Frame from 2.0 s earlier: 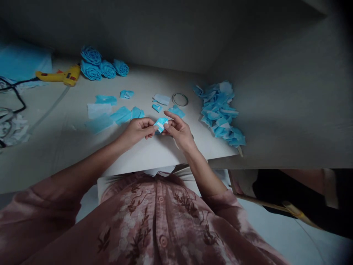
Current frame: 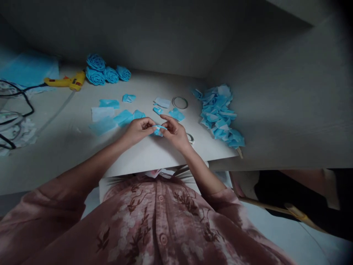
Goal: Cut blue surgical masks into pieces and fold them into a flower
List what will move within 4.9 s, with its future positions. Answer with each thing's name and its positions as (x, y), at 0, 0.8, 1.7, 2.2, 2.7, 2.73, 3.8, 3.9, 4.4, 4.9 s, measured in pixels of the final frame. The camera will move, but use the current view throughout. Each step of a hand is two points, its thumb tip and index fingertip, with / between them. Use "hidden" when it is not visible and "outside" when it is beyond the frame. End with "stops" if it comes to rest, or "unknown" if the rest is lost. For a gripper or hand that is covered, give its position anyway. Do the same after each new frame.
folded blue mask petal with white tape: (159, 130) (159, 132) (158, 126) (164, 129) (156, 114) (155, 114) (153, 146) (153, 145) (143, 129) (152, 121)
white-handled scissors: (188, 138) (188, 138) (188, 138) (188, 138) (175, 138) (174, 137) (188, 136) (193, 138) stops
left hand: (158, 128)/(154, 129) (157, 130)/(154, 132) (160, 130)/(152, 132) (160, 131)/(156, 132) (152, 119)/(148, 119) (151, 118)/(147, 118) (146, 146)/(146, 150) (146, 144)/(145, 148) (139, 131)/(137, 133) (134, 117)/(134, 121)
right hand: (159, 129)/(158, 116) (158, 132)/(154, 121) (160, 129)/(159, 119) (168, 132)/(167, 123) (182, 138)/(177, 131) (180, 138)/(175, 132) (194, 143)/(196, 132) (197, 143)/(198, 133) (149, 124)/(146, 118) (152, 117)/(150, 113)

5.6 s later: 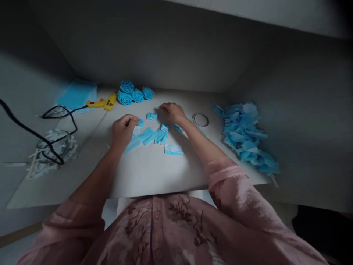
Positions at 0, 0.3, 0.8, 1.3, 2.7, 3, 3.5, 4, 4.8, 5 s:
folded blue mask petal with white tape: (168, 133) (165, 129) (160, 122) (158, 129) (161, 131) (161, 132) (161, 132) (162, 132) (136, 106) (149, 104)
folded blue mask petal: (152, 116) (151, 117) (156, 120) (155, 127) (158, 130) (158, 130) (158, 130) (160, 130) (136, 103) (149, 102)
left hand: (135, 121)/(139, 122) (135, 120)/(139, 122) (150, 121)/(152, 126) (158, 130)/(153, 134) (161, 135)/(156, 137) (159, 135)/(155, 138) (160, 133)/(154, 137) (159, 131)/(155, 137) (139, 112)/(134, 119) (146, 110)/(143, 115)
right hand: (163, 110)/(159, 109) (156, 113)/(155, 113) (166, 119)/(167, 120) (165, 125)/(166, 124) (164, 128)/(164, 121) (164, 128)/(163, 121) (165, 126)/(163, 120) (164, 128)/(162, 120) (183, 112)/(181, 110) (181, 114)/(180, 111)

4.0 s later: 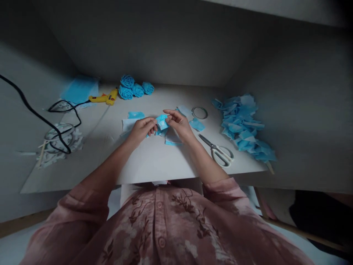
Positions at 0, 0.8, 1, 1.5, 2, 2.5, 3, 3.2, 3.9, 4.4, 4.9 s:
folded blue mask petal with white tape: (162, 123) (137, 98) (150, 96) (163, 112) (165, 117) (142, 98) (152, 104) (155, 106) (161, 113) stops
folded blue mask petal: (161, 119) (138, 93) (150, 92) (162, 109) (164, 114) (141, 95) (150, 101) (153, 103) (160, 110) stops
small folded blue mask petal: (178, 121) (178, 121) (178, 121) (178, 121) (174, 120) (171, 118) (167, 117) (169, 117) (164, 121) stops
left hand: (160, 122)/(156, 128) (140, 103)/(135, 111) (147, 102)/(144, 106) (158, 115)/(156, 118) (166, 119)/(160, 122) (142, 101)/(138, 108) (150, 107)/(147, 111) (153, 109)/(150, 113) (161, 115)/(157, 116) (163, 115)/(159, 117) (163, 118)/(158, 116)
right hand: (164, 118)/(162, 112) (183, 104)/(181, 102) (181, 106)/(179, 104) (175, 109)/(170, 105) (168, 115)/(166, 107) (169, 112)/(165, 111) (171, 114)/(171, 114) (172, 114)/(173, 110) (167, 118)/(168, 104) (168, 118)/(168, 103) (172, 112)/(169, 103)

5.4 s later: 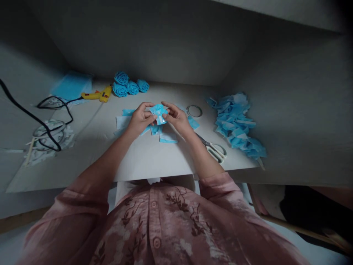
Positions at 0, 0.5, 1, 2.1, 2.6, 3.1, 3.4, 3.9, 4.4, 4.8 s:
folded blue mask petal with white tape: (159, 112) (157, 111) (158, 111) (160, 115) (161, 119) (161, 117) (160, 113) (156, 109) stops
small folded blue mask petal: (161, 119) (160, 118) (161, 118) (163, 121) (165, 125) (164, 123) (162, 119) (159, 115) (158, 114) (157, 112)
left hand: (158, 116)/(154, 107) (161, 117)/(155, 120) (160, 116)/(156, 121) (159, 115)/(154, 121) (161, 119)/(156, 124) (159, 116)/(154, 122) (156, 110)/(154, 119) (155, 114)/(152, 119) (153, 109)/(151, 116) (155, 113)/(151, 115)
right hand: (162, 115)/(160, 103) (163, 112)/(163, 100) (161, 114)/(160, 103) (165, 109)/(162, 104) (164, 111)/(161, 106) (167, 107)/(162, 103) (162, 114)/(160, 106) (167, 108)/(162, 105) (161, 113)/(163, 119) (161, 113)/(162, 118)

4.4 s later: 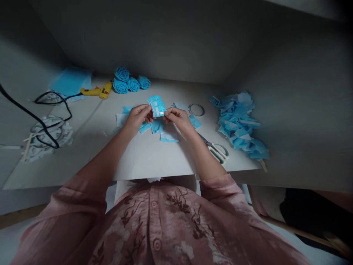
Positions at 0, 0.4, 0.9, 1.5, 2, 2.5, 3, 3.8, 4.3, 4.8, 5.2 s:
folded blue mask petal: (156, 102) (157, 100) (158, 98) (158, 98) (162, 98) (162, 98) (161, 100) (157, 102) (161, 101) (159, 98) (162, 100)
left hand: (154, 106)/(152, 114) (156, 111)/(152, 113) (156, 113)/(156, 114) (158, 114)/(157, 115) (156, 116)/(157, 116) (155, 115)/(157, 116) (156, 105)/(156, 112) (157, 117)/(154, 118) (154, 110)/(152, 114) (157, 115)/(157, 115) (158, 116)/(158, 116)

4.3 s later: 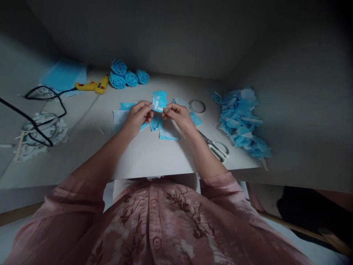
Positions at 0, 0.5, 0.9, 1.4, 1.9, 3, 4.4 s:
folded blue mask petal with white tape: (159, 101) (159, 98) (161, 100) (161, 101) (168, 98) (158, 104) (158, 101)
folded blue mask petal: (160, 96) (159, 94) (162, 96) (162, 96) (170, 95) (157, 99) (156, 98)
small folded blue mask petal: (159, 107) (159, 104) (160, 105) (160, 106) (167, 101) (158, 109) (160, 106)
left hand: (153, 107)/(151, 110) (156, 112)/(156, 112) (157, 113)/(157, 113) (154, 113)/(158, 114) (138, 96)/(139, 98) (151, 106)/(153, 114) (155, 110)/(157, 110)
right hand: (161, 108)/(163, 113) (160, 109)/(161, 113) (159, 111)/(160, 114) (159, 111)/(159, 114) (169, 101)/(171, 106) (165, 108)/(166, 111) (159, 109)/(162, 115)

